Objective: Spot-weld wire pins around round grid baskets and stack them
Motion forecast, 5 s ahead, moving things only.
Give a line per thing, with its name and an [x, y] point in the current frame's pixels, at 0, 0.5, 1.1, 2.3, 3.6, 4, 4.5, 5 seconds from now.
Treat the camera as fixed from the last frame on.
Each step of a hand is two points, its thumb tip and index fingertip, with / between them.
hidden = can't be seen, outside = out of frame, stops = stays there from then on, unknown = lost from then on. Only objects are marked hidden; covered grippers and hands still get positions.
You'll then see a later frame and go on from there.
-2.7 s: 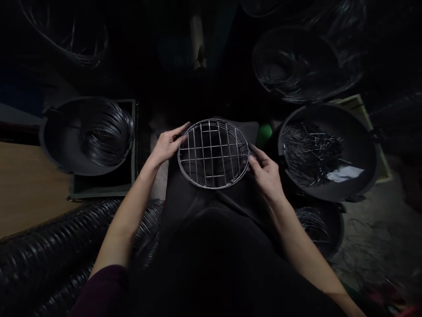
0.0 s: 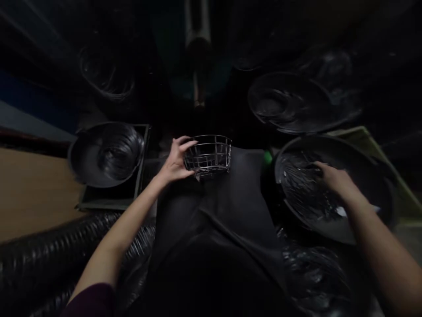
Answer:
round wire basket: [207, 156] [204, 153] [198, 125] [197, 120] [194, 102] [191, 98] [187, 126] [199, 135]
short wire pin: [313, 166] [203, 161] [197, 125] [198, 110] hidden hidden hidden hidden
short wire pin: hidden hidden hidden hidden hidden hidden [319, 174] [205, 141]
left hand: [198, 169]/[191, 138] [195, 168]/[195, 141] [186, 143]/[185, 113] [190, 133]/[187, 105] [186, 117]/[174, 74] [181, 133]/[163, 99] [175, 140]/[145, 107] [194, 152]/[195, 130]
right hand: [302, 154]/[299, 161] [205, 165]/[200, 157] [205, 139]/[195, 133] [206, 125]/[198, 119] [244, 95]/[244, 90] [306, 171]/[308, 169] [311, 156]/[307, 163] [207, 147]/[205, 147]

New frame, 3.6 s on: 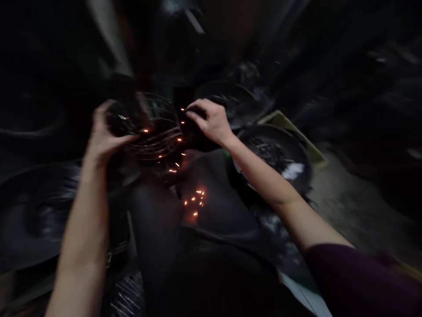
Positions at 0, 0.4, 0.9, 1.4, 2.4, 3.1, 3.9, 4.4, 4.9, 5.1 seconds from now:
round wire basket: [146, 128] [143, 123] [146, 153] [161, 159] [156, 145] [151, 141] [151, 130] [144, 143] [159, 159] [160, 158]
short wire pin: hidden hidden [269, 161] [169, 164] [153, 142] [153, 130] hidden hidden hidden hidden
short wire pin: hidden hidden hidden hidden hidden hidden hidden [264, 176] [174, 166] [164, 161]
left hand: [142, 144]/[116, 105] [142, 160]/[111, 131] [136, 172]/[88, 145] [161, 176]/[155, 155] [155, 158]/[143, 135] [148, 146]/[135, 123] [140, 157]/[113, 125] [133, 162]/[94, 137] [162, 174]/[152, 152] [159, 173]/[150, 150]
right hand: [192, 114]/[190, 109] [261, 160]/[261, 157] [258, 149]/[258, 154] [172, 169]/[170, 169] [162, 152]/[155, 147] [162, 136]/[162, 135] unknown

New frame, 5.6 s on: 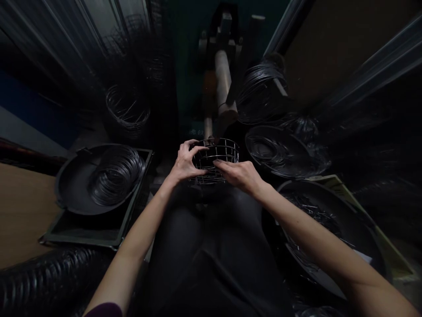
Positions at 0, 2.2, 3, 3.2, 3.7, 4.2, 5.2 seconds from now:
round wire basket: [215, 161] [203, 164] [216, 169] [216, 163] [213, 160] [210, 157] [205, 138]
short wire pin: hidden [316, 219] [214, 171] [214, 164] [213, 157] [216, 150] hidden
left hand: [206, 171]/[207, 149] [190, 177]/[176, 150] [204, 182]/[210, 159] [205, 175]/[209, 152] [202, 169]/[208, 147] [203, 159]/[206, 138] [190, 167]/[184, 133]
right hand: [221, 169]/[212, 162] [311, 217]/[310, 211] [219, 180]/[213, 172] [220, 172]/[213, 166] [218, 165]/[212, 159] [222, 154]/[221, 153] [313, 233]/[314, 231]

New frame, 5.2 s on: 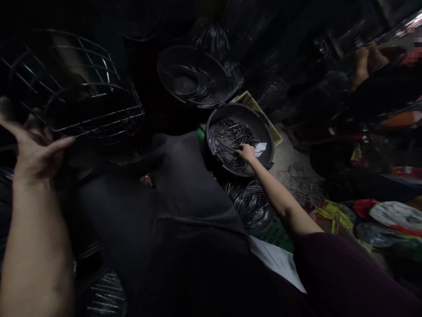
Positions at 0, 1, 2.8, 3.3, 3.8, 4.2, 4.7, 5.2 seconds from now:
round wire basket: [73, 92] [108, 147] [88, 105] [86, 100] [92, 142] [115, 140] [105, 129] [98, 133]
short wire pin: hidden hidden hidden [224, 145] [194, 144] [127, 140] [104, 124] [92, 119]
left hand: [78, 152]/[15, 95] [109, 169]/[92, 134] [77, 117]/[30, 67] [82, 148]/[9, 99] [92, 171]/[10, 132] [117, 163]/[97, 131] [107, 152]/[78, 115] [97, 144]/[66, 106]
right hand: [238, 150]/[238, 148] [121, 156]/[117, 150] [140, 84]/[137, 77] [225, 144]/[227, 143] unknown

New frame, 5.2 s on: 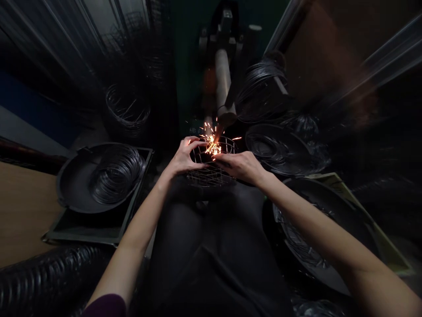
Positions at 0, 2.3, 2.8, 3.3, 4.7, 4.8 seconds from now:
round wire basket: [211, 161] [122, 259] [107, 312] hidden hidden hidden
round wire grid frame: hidden hidden hidden [208, 220] [210, 211] [209, 211]
left hand: [207, 166]/[207, 144] [95, 270]/[100, 263] outside [148, 225]/[149, 216] [192, 185]/[190, 178] [191, 185]/[189, 178]

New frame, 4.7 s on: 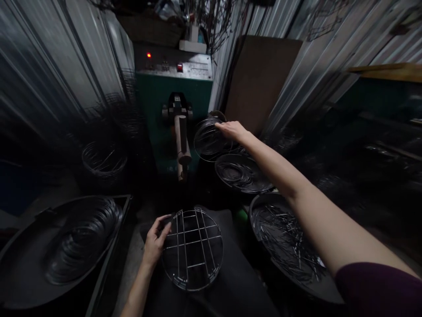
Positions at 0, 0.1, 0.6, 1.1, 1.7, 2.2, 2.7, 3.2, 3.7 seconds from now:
thin wire ring: hidden hidden hidden hidden hidden [214, 141] [213, 139] [215, 138] [218, 155]
left hand: [171, 223]/[170, 217] [170, 224]/[168, 218] [172, 227]/[173, 223] [174, 228]/[175, 224] [174, 228]/[174, 224] [174, 229]/[175, 224] [173, 221]/[172, 217] [172, 221]/[172, 215] [161, 222]/[162, 214]
right hand: [223, 130]/[216, 128] [224, 130]/[218, 129] [223, 128]/[219, 126] [222, 128]/[219, 126] [230, 142]/[230, 141] [226, 138]/[226, 135] [225, 133]/[224, 132] [228, 135]/[227, 130] [227, 148]/[223, 143]

